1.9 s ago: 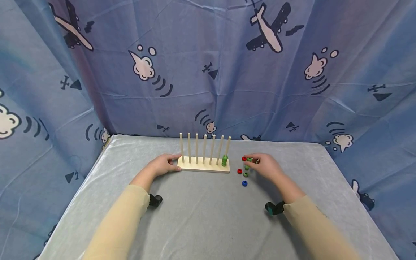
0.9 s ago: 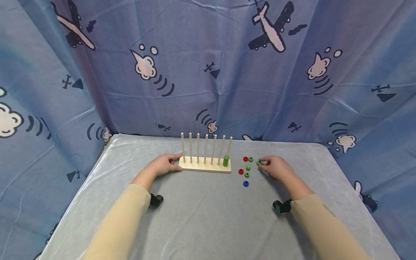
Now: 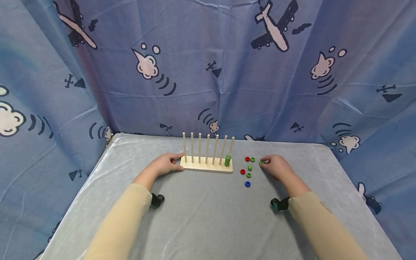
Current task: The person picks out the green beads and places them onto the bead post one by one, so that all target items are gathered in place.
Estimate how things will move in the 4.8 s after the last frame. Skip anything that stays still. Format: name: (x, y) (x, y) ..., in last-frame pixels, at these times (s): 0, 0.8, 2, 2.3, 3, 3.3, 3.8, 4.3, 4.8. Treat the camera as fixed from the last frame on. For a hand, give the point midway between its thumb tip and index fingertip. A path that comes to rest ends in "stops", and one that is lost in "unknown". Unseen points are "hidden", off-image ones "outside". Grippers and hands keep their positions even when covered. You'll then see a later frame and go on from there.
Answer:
green bead: (261, 163) (259, 156) (244, 140) (239, 137) (234, 136) (234, 137) (233, 140) (231, 147) (229, 154)
right hand: (267, 164) (265, 157) (249, 141) (245, 138) (240, 137) (238, 137) (238, 140) (237, 148) (236, 154)

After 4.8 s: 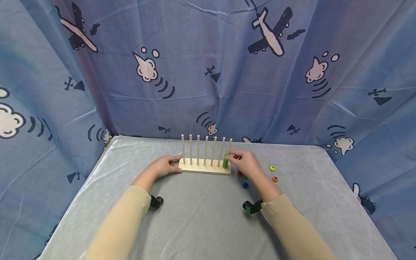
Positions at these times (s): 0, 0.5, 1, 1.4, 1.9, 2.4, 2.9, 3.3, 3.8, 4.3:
green bead: (247, 176) (247, 176) (247, 176) (247, 176) (247, 176) (247, 176) (247, 174) (248, 170) (245, 163) (241, 151)
right hand: (233, 155) (233, 155) (243, 158) (253, 168) (253, 175) (252, 176) (253, 175) (254, 170) (252, 164) (246, 152)

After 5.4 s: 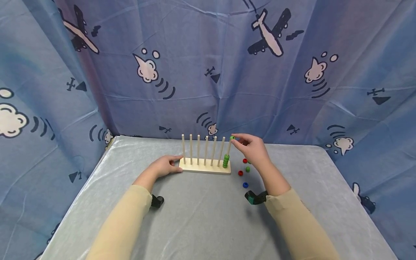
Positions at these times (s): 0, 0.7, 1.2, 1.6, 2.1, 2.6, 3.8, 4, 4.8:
green bead: (232, 137) (231, 142) (229, 150) (227, 154) stops
green bead: (248, 169) (248, 169) hidden hidden hidden hidden (248, 169) (248, 168) (248, 157)
right hand: (237, 138) (236, 142) (235, 150) (234, 154) (234, 151) (243, 157) (254, 168) (254, 169) (254, 157)

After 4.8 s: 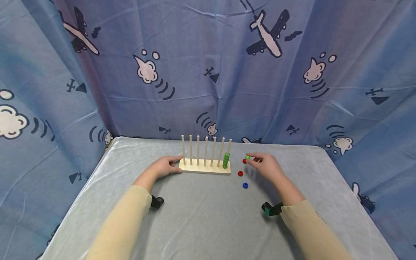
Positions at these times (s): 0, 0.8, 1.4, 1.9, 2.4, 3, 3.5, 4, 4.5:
green bead: (248, 157) (242, 141) (235, 140) (232, 138) (231, 139) (231, 140) (230, 145) (228, 151) (228, 151)
right hand: (253, 158) (247, 141) (240, 140) (237, 139) (235, 139) (235, 140) (235, 146) (233, 151) (236, 150)

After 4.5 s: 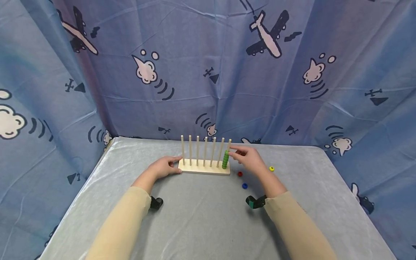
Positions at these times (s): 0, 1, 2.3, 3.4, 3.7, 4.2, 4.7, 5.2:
green bead: (249, 163) (249, 163) (250, 161) (246, 146) (241, 142) (234, 138) (231, 138) (230, 139)
right hand: (235, 150) (256, 158) (256, 160) (251, 147) (245, 143) (239, 139) (237, 140) (236, 141)

